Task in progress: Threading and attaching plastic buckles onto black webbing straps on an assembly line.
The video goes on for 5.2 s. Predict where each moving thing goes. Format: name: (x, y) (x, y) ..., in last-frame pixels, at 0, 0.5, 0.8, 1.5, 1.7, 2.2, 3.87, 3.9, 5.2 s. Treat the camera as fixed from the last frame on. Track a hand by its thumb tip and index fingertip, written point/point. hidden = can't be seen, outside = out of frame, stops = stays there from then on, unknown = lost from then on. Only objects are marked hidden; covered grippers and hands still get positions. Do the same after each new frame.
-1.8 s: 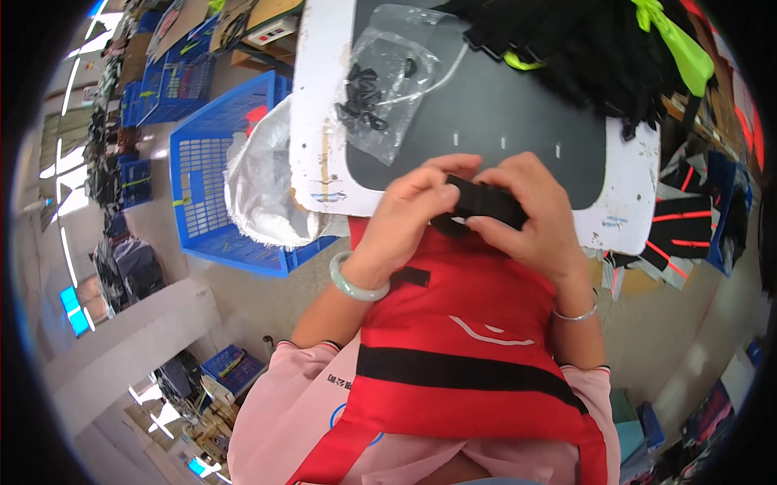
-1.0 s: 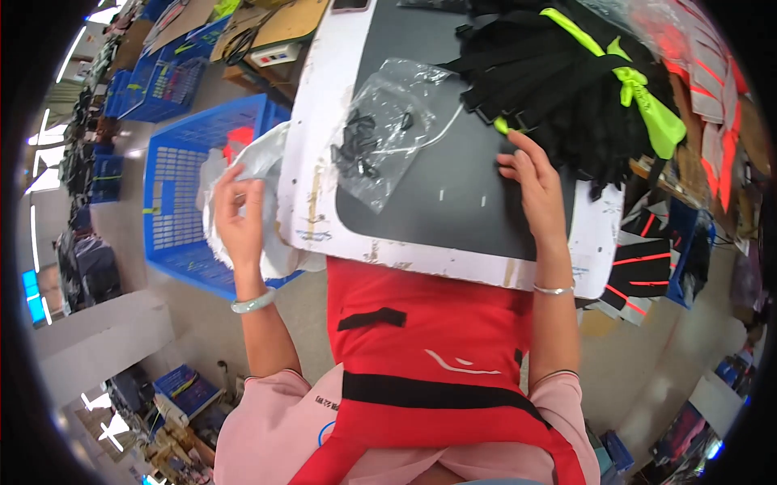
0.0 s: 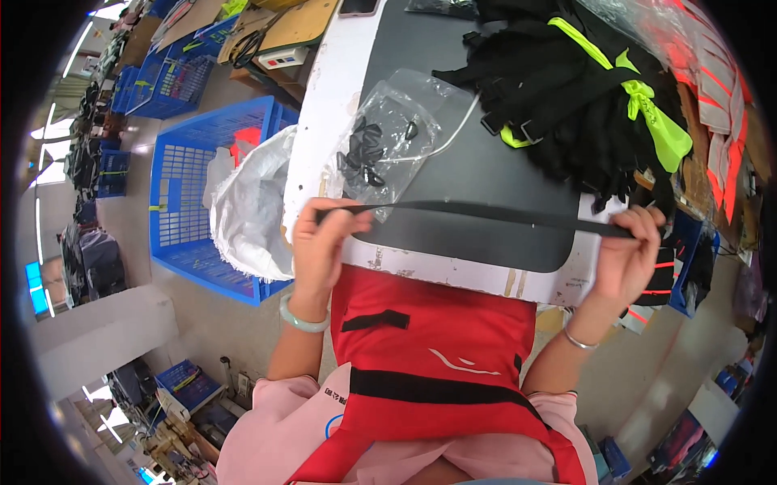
black webbing strap with buckle: (476, 212) (469, 258) (442, 283) (481, 236) (469, 241) (447, 283) (444, 294) (442, 298) (485, 260)
left hand: (341, 213)/(342, 206) (338, 165)/(351, 184) (371, 184)/(409, 204) (416, 124)/(401, 123) (414, 128)/(400, 123) (452, 167)/(453, 168) (448, 191)/(461, 208) (445, 189)/(464, 207) (484, 274)/(487, 254)
right hand: (659, 221)/(659, 223) (548, 240)/(542, 231) (487, 351)/(453, 333) (637, 255)/(622, 237) (577, 247)/(541, 247) (490, 202)/(493, 201) (480, 251)/(479, 253) (476, 250)/(474, 254) (511, 260)/(500, 238)

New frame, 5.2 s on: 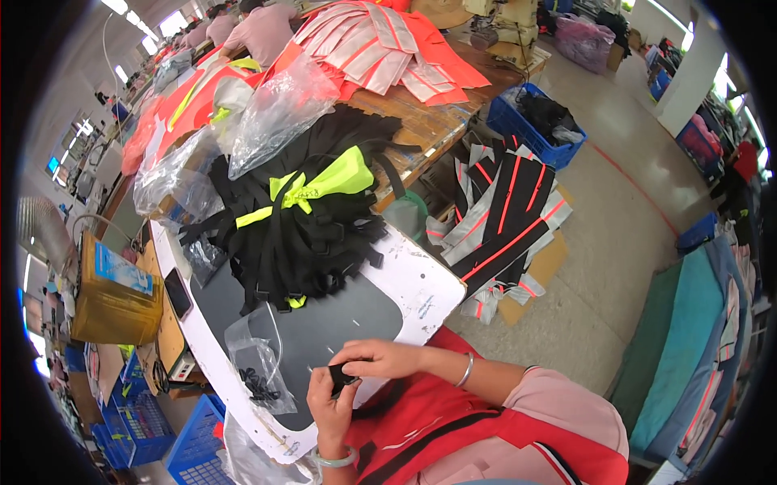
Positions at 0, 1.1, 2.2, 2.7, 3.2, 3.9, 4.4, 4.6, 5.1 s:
black webbing strap with buckle: (342, 377) (354, 360) (333, 391) (265, 474) hidden hidden hidden hidden hidden
black webbing strap with buckle: hidden hidden hidden hidden hidden (284, 280) (297, 383) (313, 407) (327, 399)
left hand: (357, 382)/(344, 372) (354, 382)/(345, 370) (322, 392)/(326, 395) outside (239, 448)/(237, 448) (291, 302)/(277, 297) (260, 439)/(260, 436) (227, 429)/(231, 423) (271, 384)/(264, 380)
right hand: (349, 363)/(332, 360) (349, 348)/(364, 355) (331, 408)/(317, 384) (326, 396)/(306, 387) (314, 305)/(308, 296) (303, 302)/(298, 295) (386, 225)/(388, 224) (384, 266)/(377, 279) (337, 354)/(341, 364)

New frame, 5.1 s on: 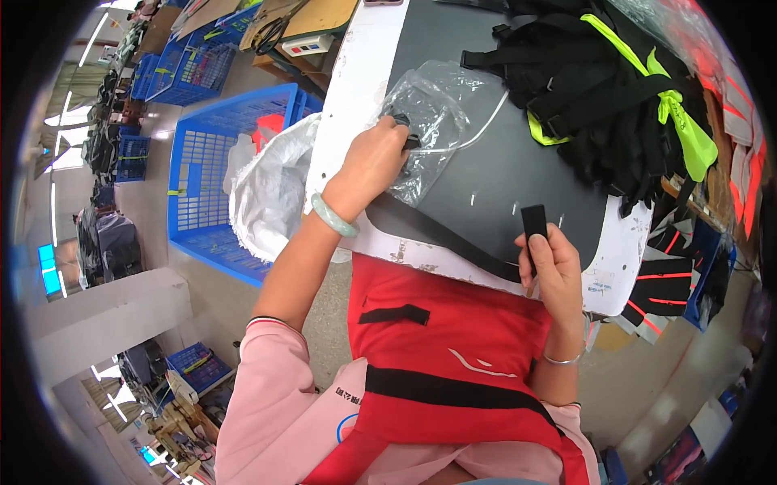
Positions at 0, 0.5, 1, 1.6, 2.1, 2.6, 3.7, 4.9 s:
black webbing strap with buckle: (452, 240) (437, 253) (436, 282) (446, 305) (447, 304) (475, 306) (529, 237) (473, 269)
small black plastic loop buckle: (401, 120) (447, 151) (473, 194) (494, 213) hidden hidden hidden hidden
left hand: (401, 152)/(399, 139) (436, 168)/(440, 155) (464, 195)/(469, 187) (489, 209)/(486, 211) (473, 193)/(493, 201) (476, 230)/(488, 231) (473, 260)/(477, 234) (455, 251)/(458, 260)
right hand: (537, 235)/(522, 242) (488, 191)/(488, 195) (491, 205)/(489, 205) (500, 223)/(506, 212) (512, 234)/(503, 232) (517, 253)/(501, 264) (662, 258)/(658, 242) (470, 277)/(483, 246)

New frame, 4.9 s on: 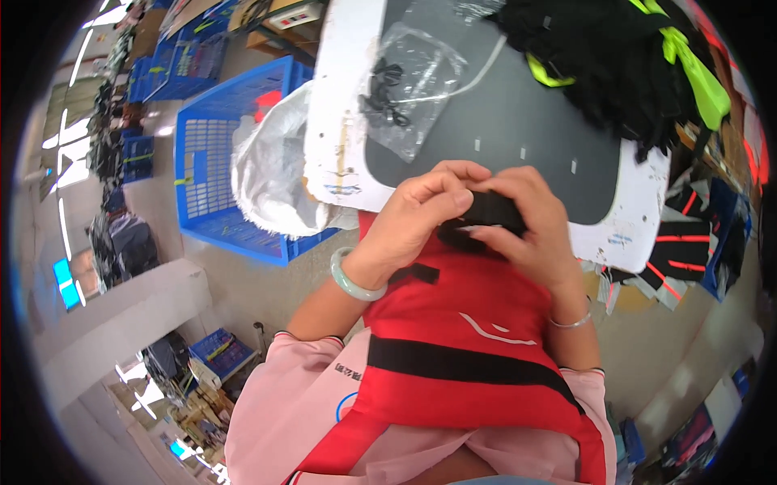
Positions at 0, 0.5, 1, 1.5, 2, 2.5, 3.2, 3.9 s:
black webbing strap with buckle: (483, 216) (226, 167) hidden hidden hidden hidden hidden hidden
black webbing strap with buckle: hidden hidden hidden (586, 71) (483, 157) (473, 187) (445, 212) (449, 220)
left hand: (462, 195)/(466, 206) (101, 263)/(107, 243) (293, 146)/(289, 148) (546, 155)/(542, 144) (331, 157)/(331, 150) (310, 114)/(320, 107) (371, 95)/(363, 94) (406, 97)/(394, 90)
right hand: (481, 225)/(493, 189) (574, 118)/(562, 97) (560, 46)/(564, 28) (593, 132)/(573, 111) (688, 188)/(687, 188) (697, 248)/(682, 261) (547, 200)/(532, 216) (529, 192)/(517, 207)

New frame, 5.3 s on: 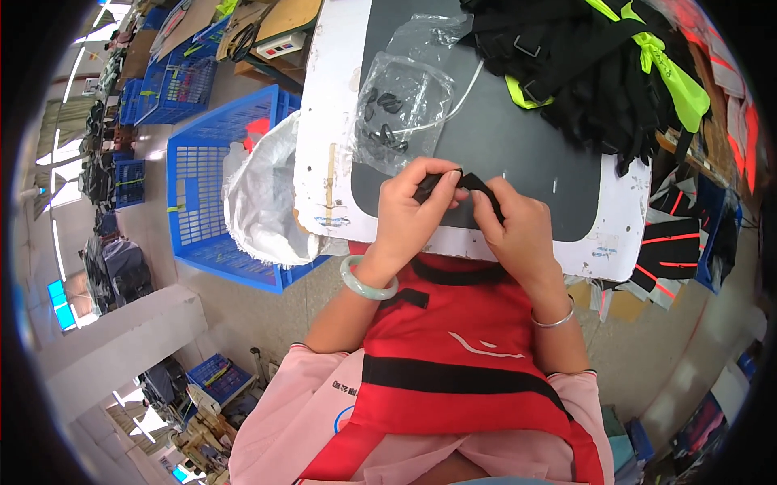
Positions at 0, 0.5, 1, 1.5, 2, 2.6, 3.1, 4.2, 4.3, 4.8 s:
black webbing strap with buckle: (459, 275) (454, 276) (452, 273) (457, 274) (462, 276) (465, 278) (467, 281) (483, 281) stops
left hand: (454, 177)/(454, 174) (450, 197)/(456, 190) (461, 202)/(465, 183) (467, 224)/(472, 207) (482, 225)/(478, 212) (481, 219)/(474, 220) (418, 164)/(462, 166) (485, 222)/(479, 168) (486, 222)/(482, 184) (486, 224)/(487, 199)
right hand: (481, 198)/(488, 198) (486, 207)/(494, 211) (481, 213)/(488, 215) (490, 222)/(492, 222) (494, 216)/(494, 220) (499, 216)/(498, 208) (477, 217)/(473, 225) (492, 218)/(479, 203) (501, 214)/(487, 203) (505, 218)/(488, 207)

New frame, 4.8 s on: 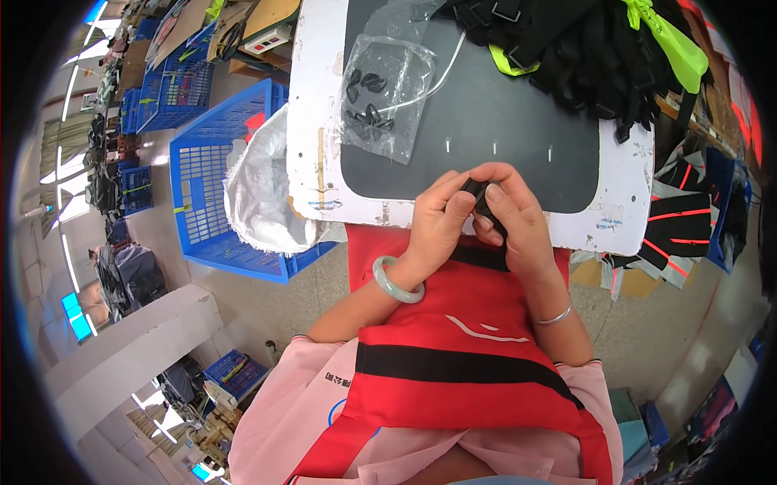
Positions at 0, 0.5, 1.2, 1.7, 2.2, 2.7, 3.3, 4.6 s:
black webbing strap with buckle: (476, 255) (482, 254) (494, 253) (493, 219) (504, 196) (525, 199) (478, 199) (444, 207)
left hand: (474, 195)/(477, 171) (456, 196)/(493, 191) (496, 216)/(500, 183) (485, 212)/(482, 179) (481, 212)/(478, 190) (467, 218)/(467, 194) (460, 215)/(470, 183) (395, 200)/(400, 195)
right hand: (494, 188)/(476, 177) (495, 192)/(476, 171) (513, 186)/(495, 170) (546, 163)/(529, 162) (560, 149)/(556, 130) (629, 126)/(630, 106) (502, 189)/(488, 168) (464, 216)/(470, 181)

